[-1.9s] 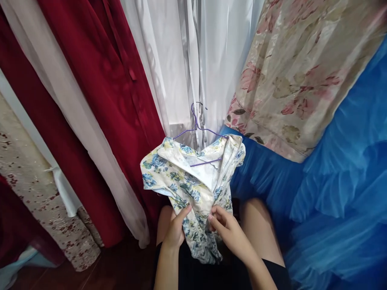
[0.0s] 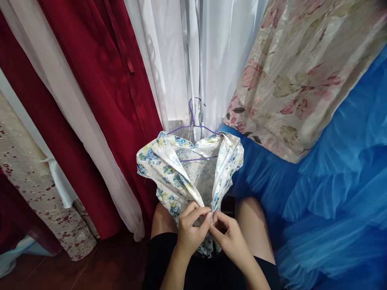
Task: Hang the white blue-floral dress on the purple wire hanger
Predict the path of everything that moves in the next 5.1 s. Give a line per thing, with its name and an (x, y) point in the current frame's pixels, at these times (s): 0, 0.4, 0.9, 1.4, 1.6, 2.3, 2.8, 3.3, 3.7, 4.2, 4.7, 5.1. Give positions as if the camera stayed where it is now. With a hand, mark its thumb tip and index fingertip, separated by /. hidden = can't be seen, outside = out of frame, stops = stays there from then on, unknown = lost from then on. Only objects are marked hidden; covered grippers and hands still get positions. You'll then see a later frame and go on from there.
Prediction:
white blue-floral dress: (192, 189) (192, 189) (192, 190) (194, 188) (199, 180) (195, 183) (196, 180) (199, 188) (201, 187) (203, 184) (198, 185) (191, 192)
left hand: (208, 213)/(212, 211) (206, 212)/(208, 210) (204, 213)/(206, 210) (191, 166)/(191, 168) (188, 126)/(187, 128) (193, 146)/(196, 145) (194, 146)/(198, 144) (193, 154)/(195, 155) (195, 183)/(197, 182) (183, 160)/(170, 151) (175, 148)/(161, 139) (167, 155)/(170, 157)
right hand: (207, 221)/(216, 230) (206, 220)/(214, 230) (206, 221)/(216, 229) (207, 221)/(217, 228) (201, 224)/(212, 231) (205, 157)/(203, 145) (200, 142)/(199, 148) (198, 143)/(196, 146) (232, 129)/(231, 133) (260, 150)/(267, 152) (239, 168)/(247, 174) (219, 181)/(221, 185)

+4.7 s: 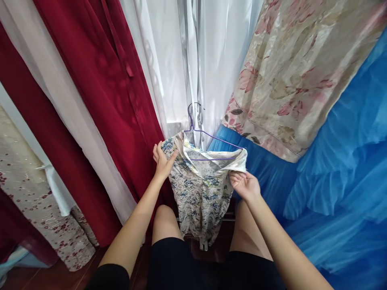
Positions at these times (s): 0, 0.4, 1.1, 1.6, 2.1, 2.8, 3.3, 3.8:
white blue-floral dress: (200, 187) (193, 194) (203, 214) (215, 242) (228, 250) (190, 192) (195, 188) (197, 191)
left hand: (176, 151)/(162, 141) (168, 158)/(170, 160) (183, 197)/(193, 188) (201, 209)/(208, 205) (187, 230)/(179, 232) (162, 153)/(165, 149) (159, 156)/(162, 156) (157, 157)/(162, 156)
right hand: (240, 169)/(248, 174) (221, 182)/(223, 186) (212, 224)/(208, 213) (216, 229)/(208, 221) (252, 240)/(246, 239) (207, 202)/(207, 207) (232, 169)/(251, 151) (233, 149)/(233, 150)

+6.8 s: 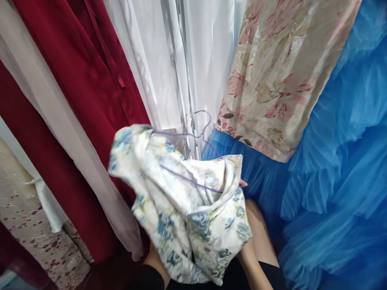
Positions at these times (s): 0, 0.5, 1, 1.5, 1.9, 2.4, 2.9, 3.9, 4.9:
white blue-floral dress: (184, 209) (193, 210) (194, 200) (195, 195) (202, 187) (203, 186) (200, 189) (195, 190) (203, 195)
right hand: (232, 216)/(227, 211) (236, 218)/(232, 215) (219, 207)/(219, 207) (204, 205)/(207, 218) (203, 211)/(210, 220) (206, 210)/(212, 218) (209, 223)/(219, 228) (200, 154)/(196, 150) (219, 142)/(218, 147)

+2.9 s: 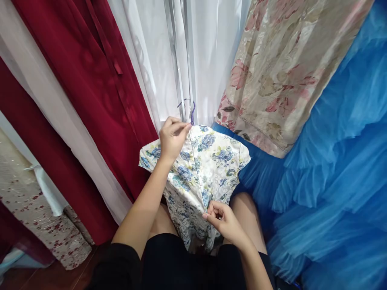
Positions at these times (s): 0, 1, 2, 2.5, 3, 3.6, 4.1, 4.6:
white blue-floral dress: (195, 181) (189, 181) (197, 187) (191, 180) (206, 181) (199, 207) (201, 239) (211, 235)
left hand: (191, 125)/(191, 126) (190, 148)/(187, 150) (194, 170)/(184, 162) (146, 149)/(148, 147) (177, 172)/(177, 168) (198, 169)/(200, 176) (202, 218)/(212, 215) unknown
right hand: (202, 213)/(212, 218) (196, 147)/(193, 143) (215, 135)/(214, 141) (238, 139)/(237, 143) (239, 139)/(238, 141) (221, 166)/(219, 177) (207, 217)/(207, 216) (228, 221)/(221, 218)

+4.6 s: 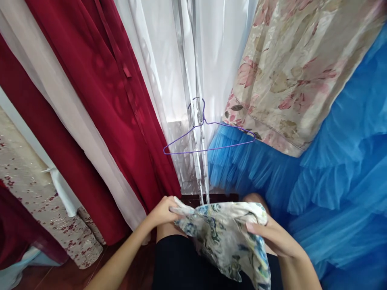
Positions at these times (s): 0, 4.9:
right hand: (245, 224)/(236, 220) (259, 240)/(237, 228)

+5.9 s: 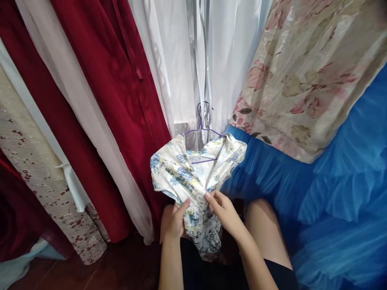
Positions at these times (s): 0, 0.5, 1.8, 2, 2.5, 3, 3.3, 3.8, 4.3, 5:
white blue-floral dress: (197, 189) (196, 191) (207, 185) (206, 178) (212, 189) (210, 183) (207, 184) (213, 188) (215, 185) (202, 182)
right hand: (207, 194)/(211, 204) (216, 193)/(221, 209) (219, 202)/(231, 213) (219, 208)/(231, 220) (218, 162)/(214, 151) (211, 150)/(207, 152) (209, 146)/(206, 149) (246, 130)/(243, 136) (276, 148)/(282, 151) (251, 174)/(259, 174)

